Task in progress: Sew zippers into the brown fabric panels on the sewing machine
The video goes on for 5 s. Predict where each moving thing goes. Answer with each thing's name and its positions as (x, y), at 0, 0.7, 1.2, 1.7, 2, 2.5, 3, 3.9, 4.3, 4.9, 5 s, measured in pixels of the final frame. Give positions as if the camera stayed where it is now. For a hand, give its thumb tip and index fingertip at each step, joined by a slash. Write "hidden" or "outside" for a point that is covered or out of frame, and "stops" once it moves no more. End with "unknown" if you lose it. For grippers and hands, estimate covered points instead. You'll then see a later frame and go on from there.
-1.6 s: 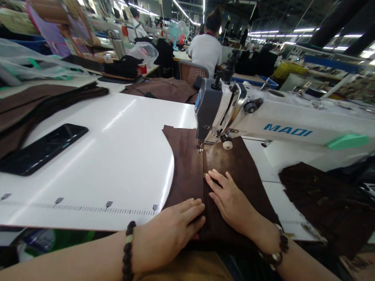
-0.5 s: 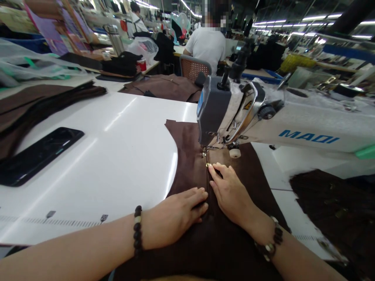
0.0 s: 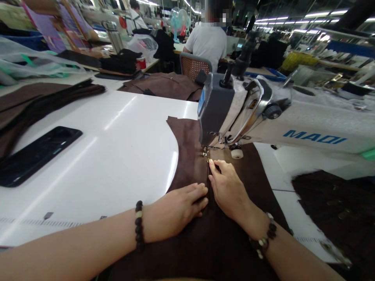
brown fabric panel with zipper: (211, 201) (210, 187) (210, 185) (210, 178) (209, 170) (209, 159) (208, 158) (210, 161) (221, 175) (218, 181) (217, 181)
left hand: (204, 213)/(209, 203) (204, 193)/(209, 186) (203, 203)/(208, 186) (203, 190)/(207, 180) (203, 179)/(207, 171) (203, 166)/(205, 162) (203, 164)/(205, 163) (198, 163)/(204, 160) (196, 163)/(197, 158) (208, 179)/(203, 158) (208, 179)/(204, 157)
right hand: (211, 176)/(208, 162) (210, 164)/(209, 152) (215, 182)/(211, 165) (213, 172)/(210, 157) (213, 164)/(210, 154) (216, 155)/(210, 159) (218, 157)/(211, 159) (219, 160)/(216, 160) (209, 199)/(206, 184) (212, 171)/(209, 156) (212, 171)/(209, 157)

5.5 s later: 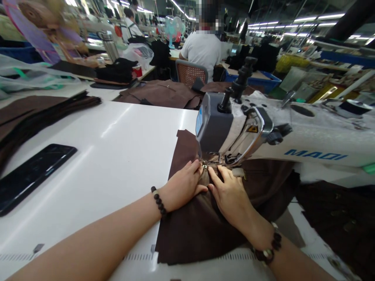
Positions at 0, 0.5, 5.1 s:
right hand: (212, 183)/(209, 168) (212, 181)/(208, 167) outside

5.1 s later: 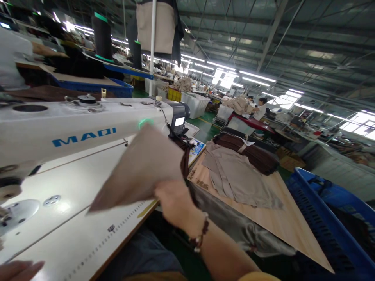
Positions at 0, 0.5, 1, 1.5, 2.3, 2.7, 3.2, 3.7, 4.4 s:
beige pocket lining piece: (144, 168) (65, 230) (76, 229) (84, 226) (92, 225) (100, 252) (94, 252) (84, 234) (59, 242)
right hand: (161, 198)/(158, 198) (96, 247)/(106, 250) (91, 241)/(110, 231) (97, 237)/(111, 238) (99, 239)/(56, 256) (58, 280)/(23, 277) (58, 280)/(35, 263) (28, 258)/(6, 244) (18, 246)/outside

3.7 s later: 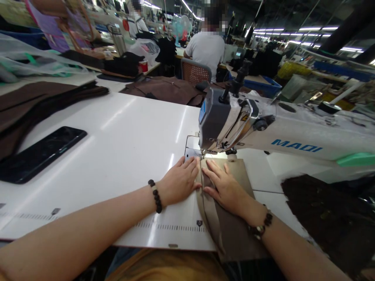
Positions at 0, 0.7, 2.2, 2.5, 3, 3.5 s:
beige pocket lining piece: (230, 205) (225, 199) (221, 195) stops
left hand: (201, 183)/(200, 164) (208, 256)/(216, 241) (198, 231)/(209, 214) stops
right hand: (206, 187)/(202, 169) (207, 176)/(201, 162) (321, 202)/(307, 198) (317, 198)/(311, 199) (320, 204)/(310, 198) (311, 200)/(305, 203)

